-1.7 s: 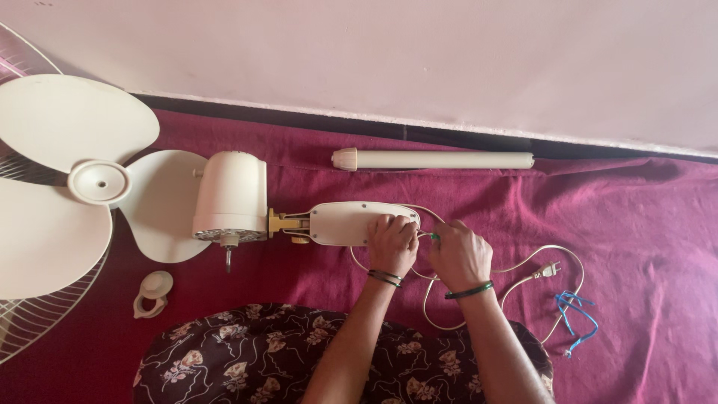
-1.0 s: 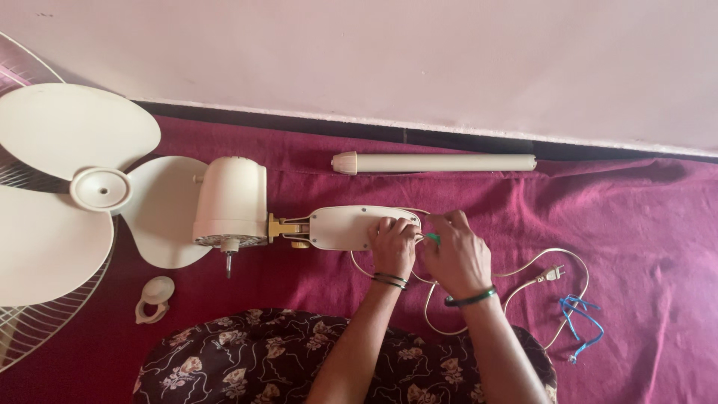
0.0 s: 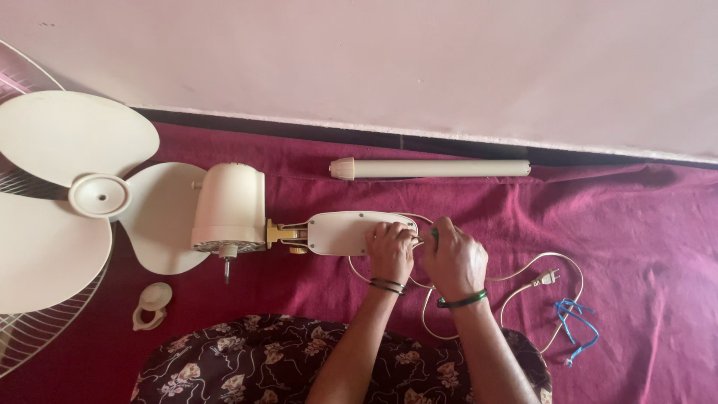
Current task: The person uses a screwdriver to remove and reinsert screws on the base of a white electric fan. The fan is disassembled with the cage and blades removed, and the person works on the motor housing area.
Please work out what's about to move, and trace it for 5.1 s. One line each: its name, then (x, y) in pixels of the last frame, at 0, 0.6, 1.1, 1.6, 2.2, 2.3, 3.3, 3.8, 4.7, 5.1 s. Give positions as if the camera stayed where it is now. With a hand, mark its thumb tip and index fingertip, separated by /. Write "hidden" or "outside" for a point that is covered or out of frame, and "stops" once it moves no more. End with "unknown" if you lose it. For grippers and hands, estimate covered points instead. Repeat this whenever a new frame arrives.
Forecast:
green-handled screwdriver: (432, 235) (429, 234) (434, 237) (433, 236) (425, 238) (425, 239) (434, 239) (430, 241) (459, 232) (460, 232)
right hand: (429, 229)/(436, 232) (422, 234)/(430, 223) (419, 231)/(433, 229) (430, 227)/(431, 230) (434, 229)/(431, 230) (433, 227)/(431, 229) (437, 239)/(443, 225) (437, 232)/(446, 240) (468, 228)/(471, 231) (471, 228)/(471, 229)

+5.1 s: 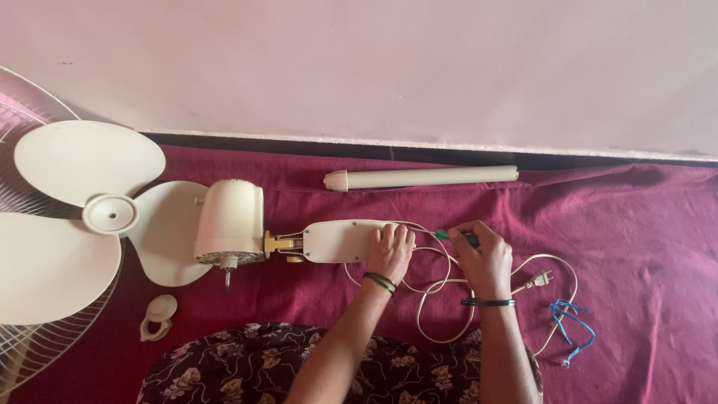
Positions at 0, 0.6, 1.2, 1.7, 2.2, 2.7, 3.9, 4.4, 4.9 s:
green-handled screwdriver: (444, 235) (454, 229) (455, 228) (454, 227) (452, 229) (432, 244) (422, 245) stops
right hand: (454, 230)/(455, 231) (466, 226)/(464, 226) (466, 225)/(464, 224) (464, 224)/(463, 223) (461, 229)/(461, 224) (436, 245)/(437, 236) (434, 248)/(425, 240) (423, 235)/(429, 244) (424, 235)/(437, 232)

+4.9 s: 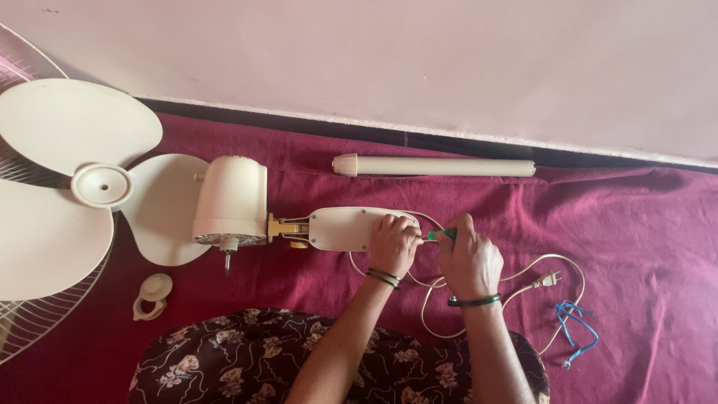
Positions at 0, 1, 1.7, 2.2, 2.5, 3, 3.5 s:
green-handled screwdriver: (436, 236) (435, 238) (439, 237) (436, 238) (439, 241) (437, 246) (420, 245)
left hand: (422, 239)/(418, 236) (422, 237)/(418, 237) (423, 237)/(419, 238) (425, 246)/(419, 237) (423, 236)/(421, 239) (421, 239)/(424, 234) (341, 257)/(340, 219)
right hand: (439, 231)/(453, 229) (440, 227)/(449, 231) (433, 235)/(451, 219) (440, 225)/(455, 240) (438, 241)/(451, 218) (445, 251)/(434, 240) (434, 257)/(426, 243)

